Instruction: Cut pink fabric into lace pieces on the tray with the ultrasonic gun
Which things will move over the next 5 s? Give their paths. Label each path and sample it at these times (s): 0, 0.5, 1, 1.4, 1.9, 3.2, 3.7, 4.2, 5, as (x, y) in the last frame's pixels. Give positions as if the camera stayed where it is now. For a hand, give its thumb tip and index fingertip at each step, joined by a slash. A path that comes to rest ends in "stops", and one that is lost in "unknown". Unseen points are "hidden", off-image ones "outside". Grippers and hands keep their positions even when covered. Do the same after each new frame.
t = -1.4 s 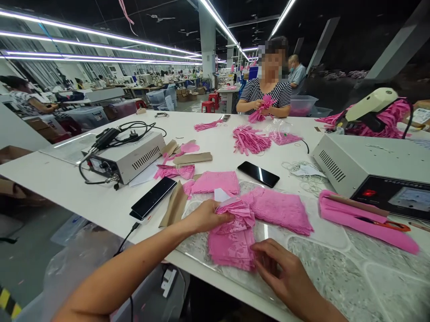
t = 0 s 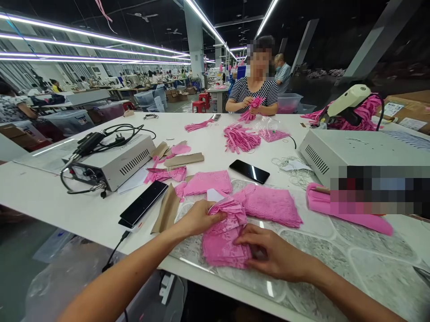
left hand: (227, 215)/(214, 220) (227, 215)/(214, 220) (230, 218)/(215, 223) (224, 226)/(217, 223) (225, 225)/(221, 222) (225, 222)/(218, 221) (225, 220)/(217, 219) (225, 220)/(216, 218) (225, 210)/(208, 215)
right hand: (248, 260)/(234, 248) (248, 249)/(237, 250) (237, 235)/(239, 242) (236, 227)/(250, 236) (237, 233)/(240, 231) (255, 257)/(245, 263) (258, 256)/(247, 263) (258, 257)/(248, 263) (246, 223)/(243, 216)

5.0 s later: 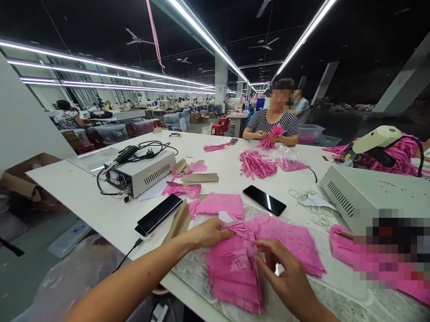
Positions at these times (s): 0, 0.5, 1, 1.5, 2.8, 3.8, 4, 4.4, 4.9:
left hand: (238, 235)/(220, 237) (235, 235)/(220, 237) (235, 236)/(220, 238) (235, 251)/(230, 252) (234, 255)/(233, 253) (238, 263)/(234, 252) (238, 263)/(234, 252) (245, 276)/(238, 250) (235, 261)/(236, 251)
right hand: (258, 255)/(256, 245) (253, 267)/(248, 268) (253, 268)/(256, 277) (261, 288)/(259, 285) (254, 278)/(255, 289) (259, 284)/(255, 291) (256, 279)/(254, 287) (255, 265)/(257, 277) (267, 285)/(269, 297)

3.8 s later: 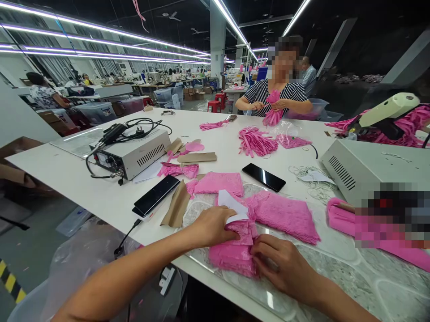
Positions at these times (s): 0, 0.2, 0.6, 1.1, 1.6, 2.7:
left hand: (237, 237)/(233, 227) (237, 237)/(233, 227) (244, 248)/(237, 225) (234, 235)/(235, 226) stops
right hand: (258, 254)/(254, 261) (255, 250)/(253, 257) (254, 238)/(256, 248) (265, 255)/(266, 264) (262, 258)/(265, 265) (258, 261)/(258, 260)

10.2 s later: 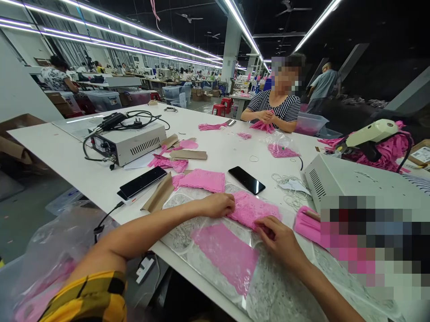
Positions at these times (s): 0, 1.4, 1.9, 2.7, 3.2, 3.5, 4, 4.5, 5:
pink lace piece: (253, 210) (345, 287) (349, 297) (363, 321) stops
plain pink mesh piece: hidden hidden hidden hidden hidden hidden (327, 232) (322, 286) (329, 290)
left hand: (230, 211)/(229, 217) (285, 278)/(283, 277) (283, 278)/(286, 277) (316, 232)/(312, 227) (316, 230)/(313, 223) (318, 226)/(312, 221) (307, 228)/(302, 233) (303, 300)/(294, 301) outside/(347, 314)
right hand: (258, 226)/(254, 225) (359, 304)/outside (364, 310)/(360, 308) (343, 257)/(335, 250) (330, 239)/(324, 237) (328, 236)/(325, 236) (340, 246)/(325, 232) (372, 315)/(335, 280) outside/(343, 286)

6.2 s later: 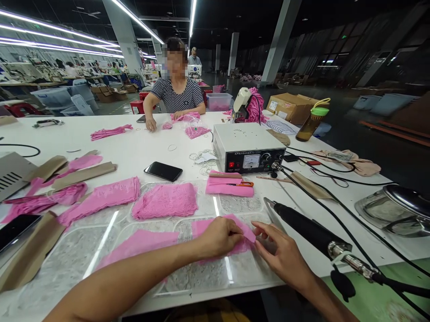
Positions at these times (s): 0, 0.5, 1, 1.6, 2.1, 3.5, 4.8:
plain pink mesh piece: (242, 229) (241, 229) (239, 232) (203, 233) (148, 260) (143, 265) (133, 267)
left hand: (236, 238)/(233, 247) (237, 241)/(237, 251) (235, 233)/(236, 239) (205, 218)/(200, 223) (126, 248)/(129, 256) (102, 274)/(114, 264) (88, 281)/(103, 270)
right hand: (258, 238)/(250, 224) (251, 237)/(246, 221) (252, 241)/(248, 237) (239, 251)/(233, 247) (181, 263)/(178, 267) (163, 283)/(156, 291) (164, 282)/(151, 293)

